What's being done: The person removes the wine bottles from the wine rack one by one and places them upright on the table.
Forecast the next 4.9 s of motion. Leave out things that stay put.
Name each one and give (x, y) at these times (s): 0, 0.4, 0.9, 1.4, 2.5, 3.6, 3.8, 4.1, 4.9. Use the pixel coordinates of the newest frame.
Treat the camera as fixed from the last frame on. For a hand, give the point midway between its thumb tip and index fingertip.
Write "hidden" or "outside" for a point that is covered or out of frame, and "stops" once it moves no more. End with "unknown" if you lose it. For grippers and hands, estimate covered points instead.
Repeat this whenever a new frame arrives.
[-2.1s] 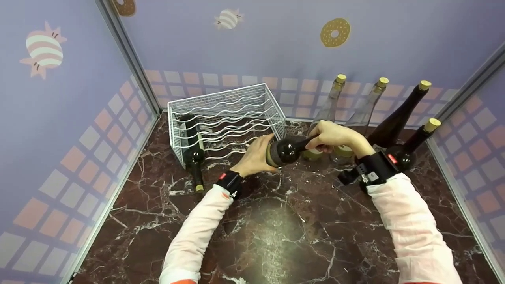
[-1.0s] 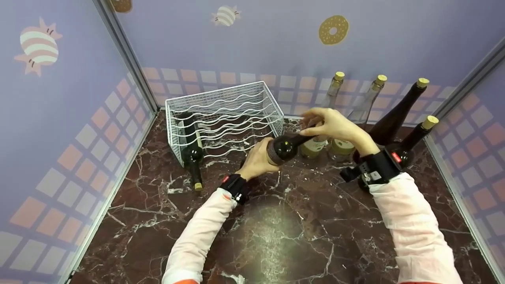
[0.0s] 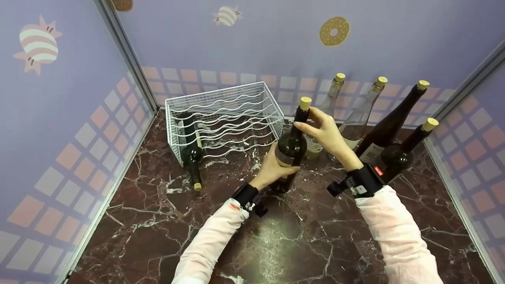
dark wine bottle with cream label: (290, 149) (295, 149) (312, 147) (337, 149) (357, 154) (361, 156) stops
left hand: (289, 152) (294, 154) (290, 153) (277, 149) (267, 151) (266, 152) (267, 152) (267, 152) (242, 136)
right hand: (295, 115) (295, 119) (314, 118) (342, 119) (364, 124) (369, 128) stops

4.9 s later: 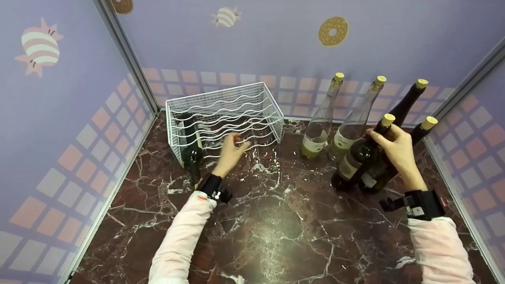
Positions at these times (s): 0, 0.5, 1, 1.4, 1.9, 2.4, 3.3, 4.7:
left hand: (242, 136) (190, 119) (167, 125) (169, 130) stops
right hand: (368, 127) (389, 110) (358, 107) (289, 122) (243, 142) (214, 166) (192, 177) (193, 175)

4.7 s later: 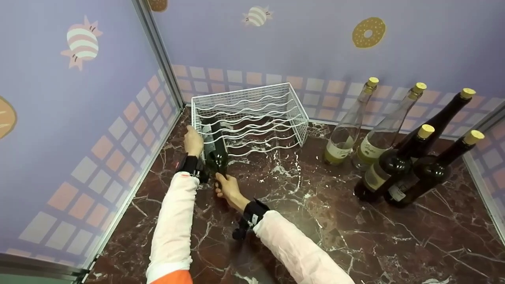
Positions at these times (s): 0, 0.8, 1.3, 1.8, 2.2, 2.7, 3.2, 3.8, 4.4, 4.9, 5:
green wine bottle with white label: (215, 152) (225, 149) (244, 148) (254, 155) (257, 159) (267, 160) (280, 160) (299, 158) (304, 160) stops
left hand: (191, 129) (192, 129) (191, 129) (191, 129) (191, 129) (191, 129) (191, 129) (193, 126) (248, 126) (293, 164) (296, 165)
right hand: (214, 173) (226, 171) (250, 169) (273, 173) (289, 174) (303, 166) (314, 160) (327, 152) (332, 149) stops

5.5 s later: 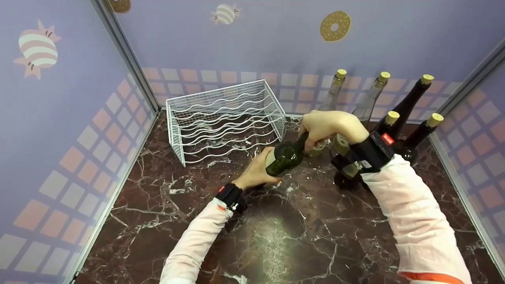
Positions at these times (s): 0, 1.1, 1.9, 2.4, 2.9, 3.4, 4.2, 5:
green wine bottle with white label: (285, 158) (279, 144) (284, 146) (286, 147) (289, 146) (298, 147) (321, 149) hidden
left hand: (277, 162) (277, 151) (283, 151) (285, 153) (287, 153) (276, 145) (255, 144) unknown
right hand: (307, 146) (290, 105) (280, 121) (283, 123) (286, 121) (297, 120) (322, 124) unknown

